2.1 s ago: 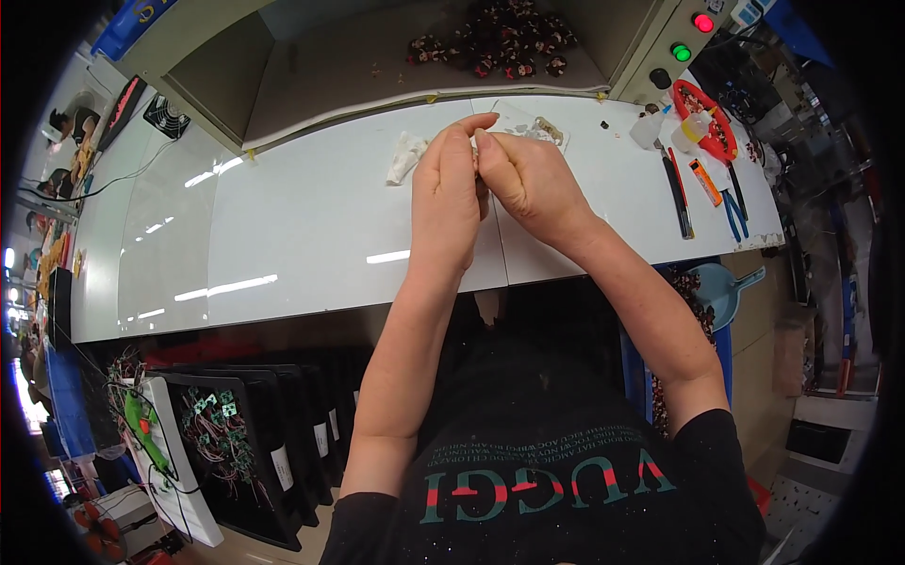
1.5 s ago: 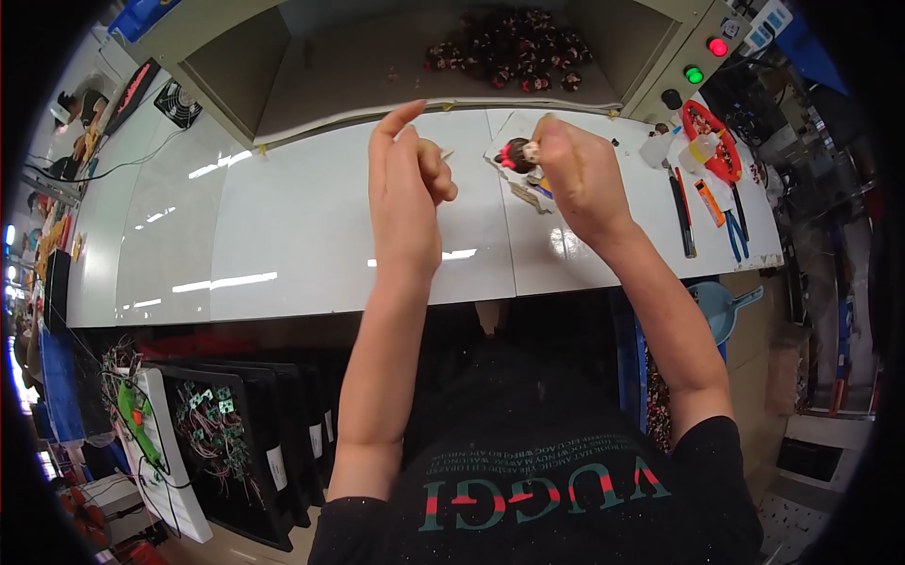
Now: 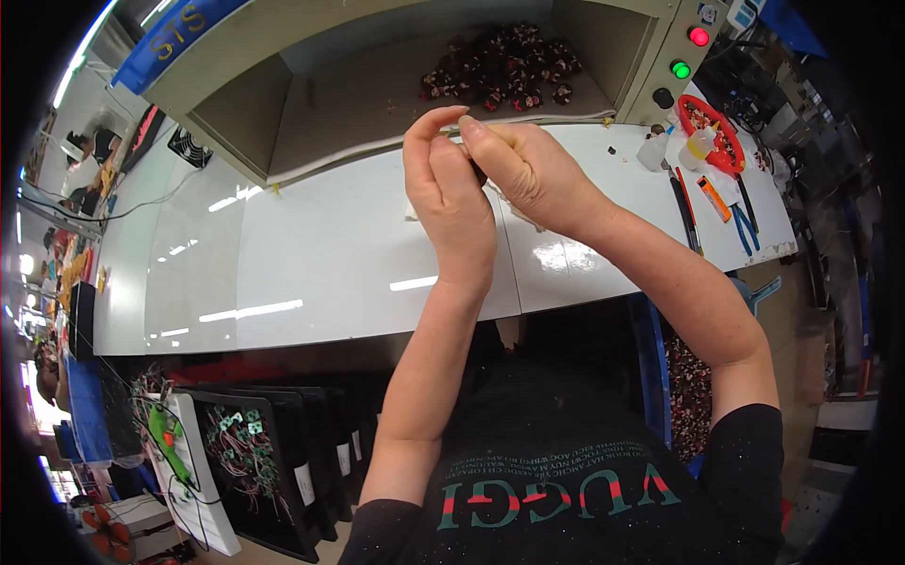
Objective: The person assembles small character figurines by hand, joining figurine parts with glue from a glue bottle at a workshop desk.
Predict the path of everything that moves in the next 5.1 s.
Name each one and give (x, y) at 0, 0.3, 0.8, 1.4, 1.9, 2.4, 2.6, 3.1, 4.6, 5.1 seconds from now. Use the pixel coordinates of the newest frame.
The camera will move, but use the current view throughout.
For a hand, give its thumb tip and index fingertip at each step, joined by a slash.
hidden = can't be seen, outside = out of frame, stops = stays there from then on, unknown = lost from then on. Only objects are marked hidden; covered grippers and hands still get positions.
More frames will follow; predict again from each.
brown figurine body: hidden hidden hidden (591, 157) (612, 182) (579, 236) (565, 225) (560, 238) (559, 228) (560, 223)
left hand: (446, 136)/(461, 116) (444, 123)/(457, 97) (461, 108)/(465, 63) unknown
right hand: (465, 126)/(476, 184) (470, 117)/(481, 174) (491, 70)/(499, 167) (590, 97)/(582, 170) (623, 168)/(589, 177) (579, 247)/(569, 216) (564, 239)/(560, 211) (541, 250)/(543, 224) (536, 235)/(540, 215) (536, 230)/(538, 215)

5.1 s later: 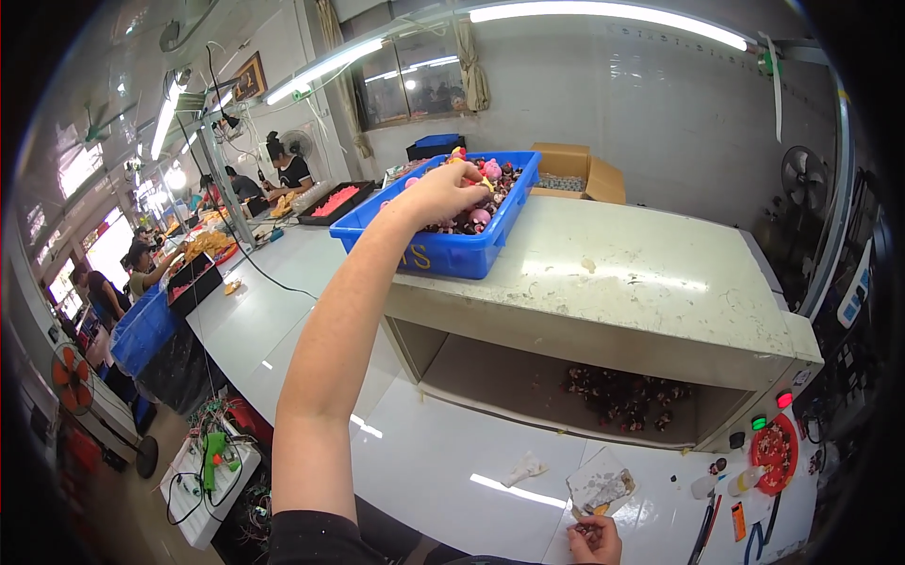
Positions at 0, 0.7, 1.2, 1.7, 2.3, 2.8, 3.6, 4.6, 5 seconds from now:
brown figurine head with red bow: hidden (564, 450) (561, 470) (561, 470) (561, 470) (545, 458) hidden hidden hidden
brown figurine head with red bow: hidden hidden hidden hidden hidden hidden hidden (450, 234) (451, 258)
left hand: (488, 195)/(482, 185) (553, 449)/(569, 425) (559, 483)/(564, 460) (552, 473)/(565, 453) (559, 482)/(565, 456) (547, 475)/(555, 444) (468, 160)/(459, 154) (427, 220)/(448, 199) (424, 260)/(452, 223)

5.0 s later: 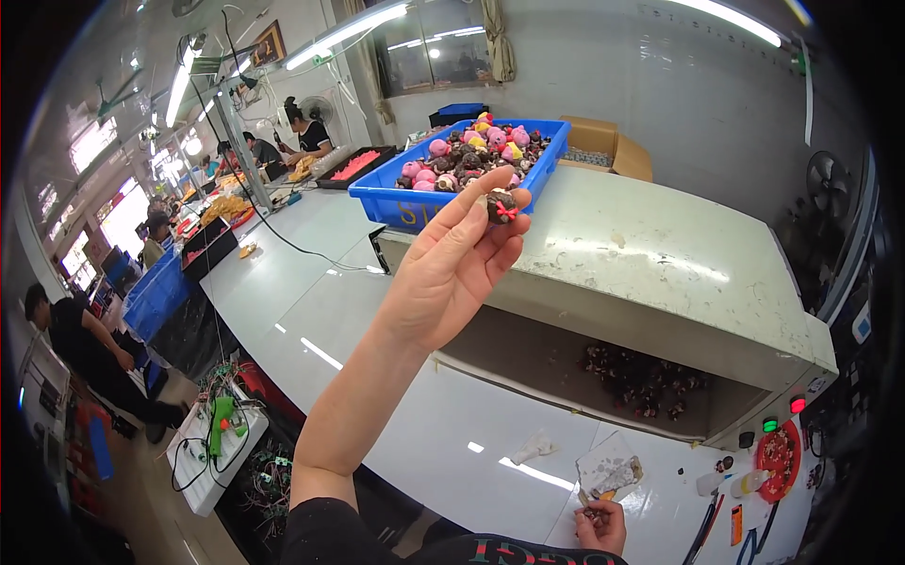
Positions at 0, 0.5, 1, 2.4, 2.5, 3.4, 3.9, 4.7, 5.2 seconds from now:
brown figurine head with red bow: (502, 206) (550, 390) (565, 425) hidden hidden hidden hidden hidden hidden
brown figurine head with red bow: hidden hidden hidden hidden hidden hidden (505, 168) (557, 427) (556, 431)
left hand: (475, 205)/(505, 171) (540, 403)/(553, 367) (566, 439)/(577, 404) (518, 124)/(511, 117) (517, 129)/(508, 123) (507, 199)/(498, 180) (503, 181)/(498, 159) (543, 430)/(558, 412) (541, 426)/(565, 412)

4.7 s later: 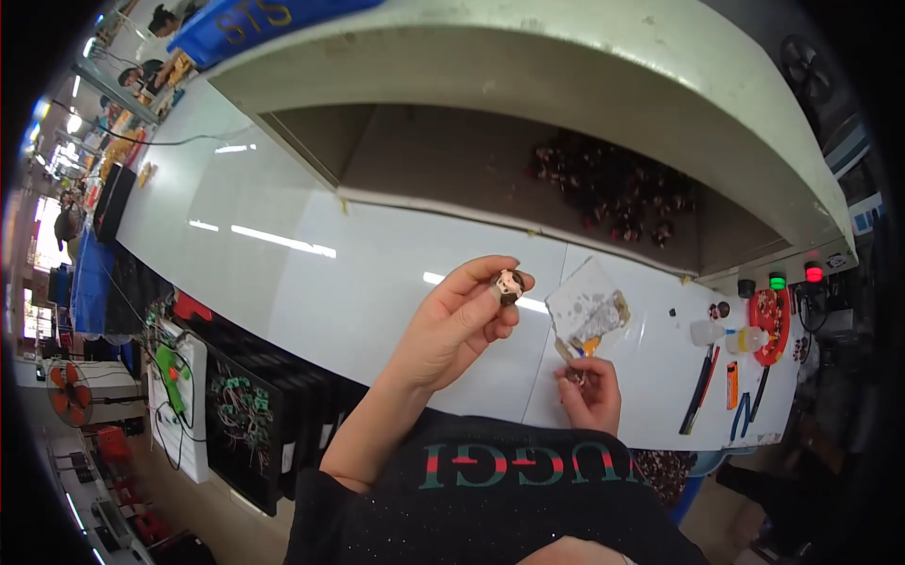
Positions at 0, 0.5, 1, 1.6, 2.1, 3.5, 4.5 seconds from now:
brown figurine head with red bow: (508, 285) (508, 288) (508, 288) outside hidden hidden hidden
left hand: (487, 294)/(505, 260) (483, 285)/(515, 257) (484, 286)/(515, 255) outside outside unknown

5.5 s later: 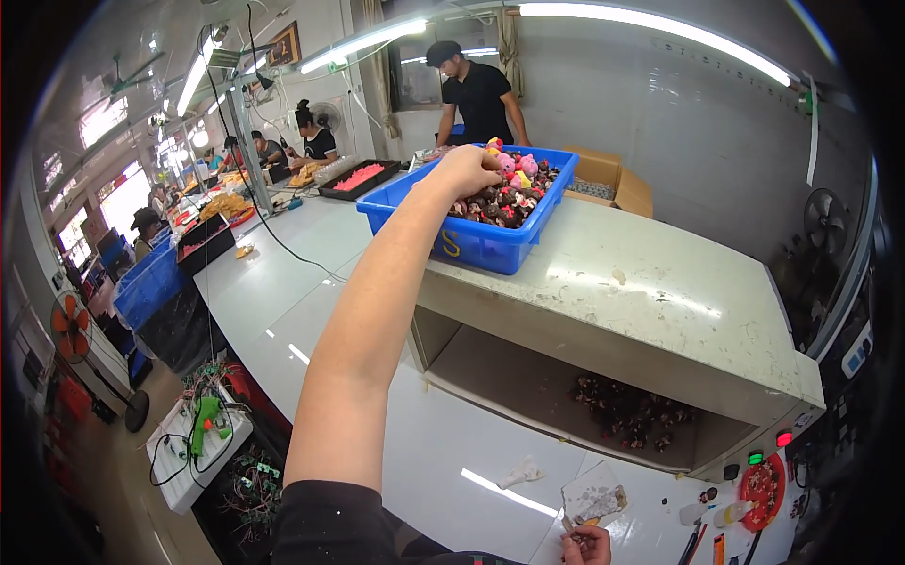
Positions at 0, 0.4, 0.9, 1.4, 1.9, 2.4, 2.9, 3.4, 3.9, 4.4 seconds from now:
brown figurine head: hidden hidden hidden (571, 293) (558, 430) (496, 141) hidden hidden hidden hidden
brown figurine head with red bow: hidden hidden hidden hidden hidden hidden hidden hidden (502, 290) (544, 479)
left hand: (500, 181)/(498, 167) (500, 171)/(497, 164) (511, 194)/(505, 187) (577, 307)/(575, 267) (556, 441)/(560, 411) (499, 129)/(498, 135) (485, 201)/(466, 193) (477, 207)/(467, 204) (491, 291)/(512, 272) (553, 489)/(554, 470)

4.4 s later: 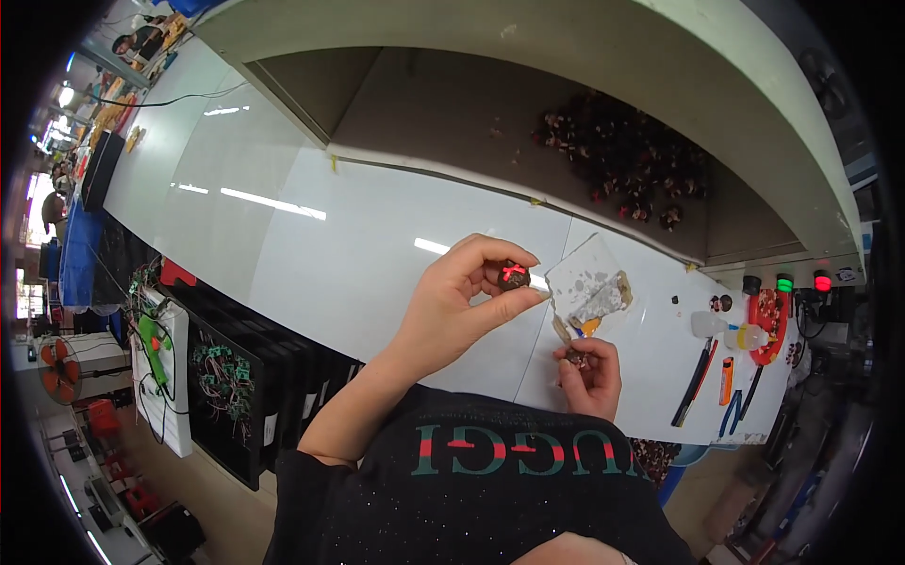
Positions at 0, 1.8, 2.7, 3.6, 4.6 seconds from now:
brown figurine body: (577, 357) (578, 357) (580, 353) (611, 443) (576, 469)
brown figurine head with red bow: (513, 275) (515, 248) (512, 254) (449, 440) (456, 444)
left hand: (530, 293)/(527, 257) (494, 237)/(518, 221) (493, 251)/(517, 225) (432, 444)/(455, 417) (443, 445)/(463, 425)
right hand: (561, 365)/(574, 343) (563, 366)/(576, 343) (569, 363)/(578, 339) (641, 438)/(599, 440) (616, 464)/(557, 469)

